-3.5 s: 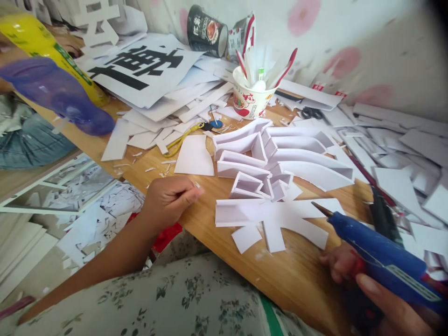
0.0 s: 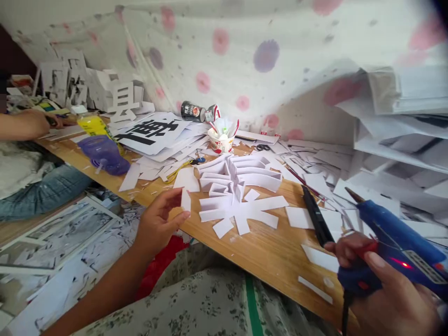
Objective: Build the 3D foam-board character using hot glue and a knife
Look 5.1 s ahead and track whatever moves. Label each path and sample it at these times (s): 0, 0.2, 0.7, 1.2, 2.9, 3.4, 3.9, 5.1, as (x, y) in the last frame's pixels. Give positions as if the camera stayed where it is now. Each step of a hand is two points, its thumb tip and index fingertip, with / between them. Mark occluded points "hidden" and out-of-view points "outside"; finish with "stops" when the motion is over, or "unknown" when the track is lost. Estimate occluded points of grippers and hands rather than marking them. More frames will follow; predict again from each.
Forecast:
blue hot glue gun: hidden (325, 222) (291, 205) (291, 205) hidden hidden hidden hidden
black utility knife: (317, 219) (317, 219) (317, 219) (317, 219) (317, 219) (317, 219) (317, 219) (229, 219)
small white foam-board rectangle: (186, 201) (191, 208) (196, 213) (199, 213) hidden hidden hidden (201, 212)
left hand: (191, 211)/(183, 190) (193, 218)/(188, 200) (196, 222)/(196, 203) (199, 223)/(199, 203) unknown

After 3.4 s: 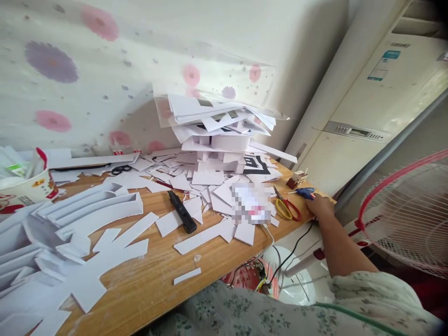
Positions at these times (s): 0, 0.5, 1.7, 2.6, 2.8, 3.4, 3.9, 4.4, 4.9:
blue hot glue gun: (307, 193) (282, 208) stops
black utility knife: (183, 212) (183, 212) (33, 335) outside outside (160, 294) (154, 301) (155, 297) (164, 303)
small white foam-board rectangle: hidden hidden outside outside outside (131, 284) stops
right hand: (307, 195)/(310, 193) (210, 208)/(209, 201) (67, 325)/(37, 316) outside outside (189, 298)/(152, 273) (188, 300)/(142, 281) (191, 304)/(142, 289) (186, 310)/(149, 291)

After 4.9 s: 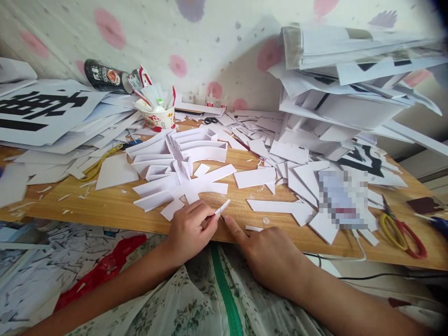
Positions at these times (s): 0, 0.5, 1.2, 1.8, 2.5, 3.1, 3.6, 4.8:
black utility knife: (242, 233) (242, 234) (242, 211) (243, 191) stops
small white foam-board rectangle: (222, 208) (225, 209) (101, 190) (106, 193) (121, 194) (127, 203) (141, 203) (142, 203)
left hand: (216, 212)/(213, 221) (216, 209)/(229, 198) (107, 191)/(120, 187) (114, 191)/(117, 177) (117, 208)/(118, 198) (142, 210)/(141, 200) (141, 209)/(141, 195) (140, 210)/(148, 200)

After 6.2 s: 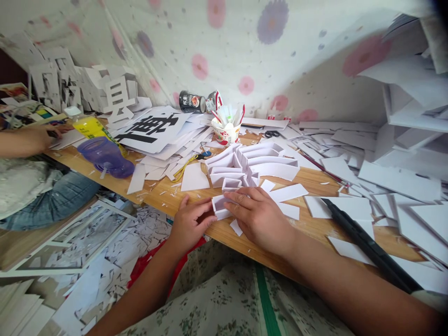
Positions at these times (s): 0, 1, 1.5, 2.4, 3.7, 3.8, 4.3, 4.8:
black utility knife: (367, 245) (367, 245) (367, 245) (346, 215) (354, 228) (355, 231) (363, 211) (356, 235)
small white foam-board rectangle: (214, 208) (214, 207) (194, 209) (326, 201) (348, 208) (349, 211) (367, 233) (350, 217)
left hand: (214, 215)/(217, 204) (218, 214)/(216, 209) (202, 218)/(199, 203) (338, 209)/(317, 217) (379, 225)/(338, 232) (383, 231)/(337, 238) (387, 245)/(356, 264) (380, 237)/(350, 240)
right hand: (234, 214)/(223, 205) (234, 212)/(223, 205) (237, 215)/(223, 201) (356, 227)/(346, 210) (351, 214)/(349, 222) (352, 215)/(350, 223) (353, 209)/(353, 214) (349, 220)/(347, 227)

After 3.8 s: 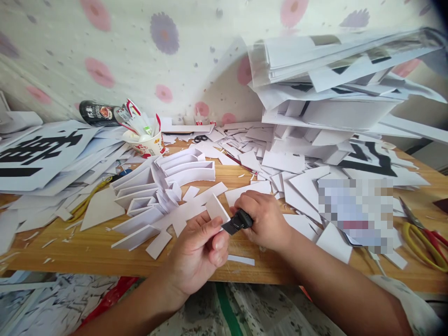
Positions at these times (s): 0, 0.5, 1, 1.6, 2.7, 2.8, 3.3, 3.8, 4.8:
black utility knife: (239, 221) (249, 201) (239, 226) (237, 228) (240, 230) (239, 230) (238, 230) (241, 234) (241, 196)
small white foam-board rectangle: (217, 211) (225, 228) (216, 217) (215, 218) (219, 222) (218, 222) (215, 221) (219, 223) (232, 246)
left hand: (228, 224)/(216, 237) (229, 236)/(220, 259) (227, 230)/(223, 236) (224, 226)/(218, 236) (224, 237)/(221, 248) (224, 238)/(220, 249) (223, 235)/(219, 247) (225, 237)/(224, 246) (235, 260)/(231, 269)
right hand: (234, 209)/(237, 216) (242, 201)/(243, 205) (232, 214)/(233, 220) (229, 217)/(235, 225) (230, 215)/(236, 223) (230, 215)/(235, 223) (230, 216)/(236, 224) (231, 219)/(237, 227) (239, 198)/(241, 201)

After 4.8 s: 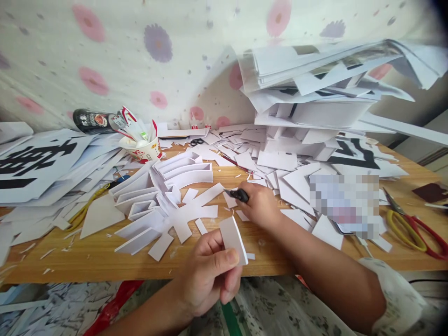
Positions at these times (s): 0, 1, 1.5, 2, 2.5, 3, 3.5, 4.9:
blue hot glue gun: hidden outside outside outside (225, 237) (217, 238) stops
black utility knife: (239, 195) (250, 195) stops
small white foam-board rectangle: (233, 240) (236, 234) (237, 231) (223, 221) (177, 233) (167, 239) (169, 234) (170, 229)
right hand: (237, 197)/(240, 200) (341, 206)/(335, 205) outside outside (235, 250)/(233, 235) (221, 250)/(224, 252) (218, 250)/(224, 255) (218, 249)/(225, 258)

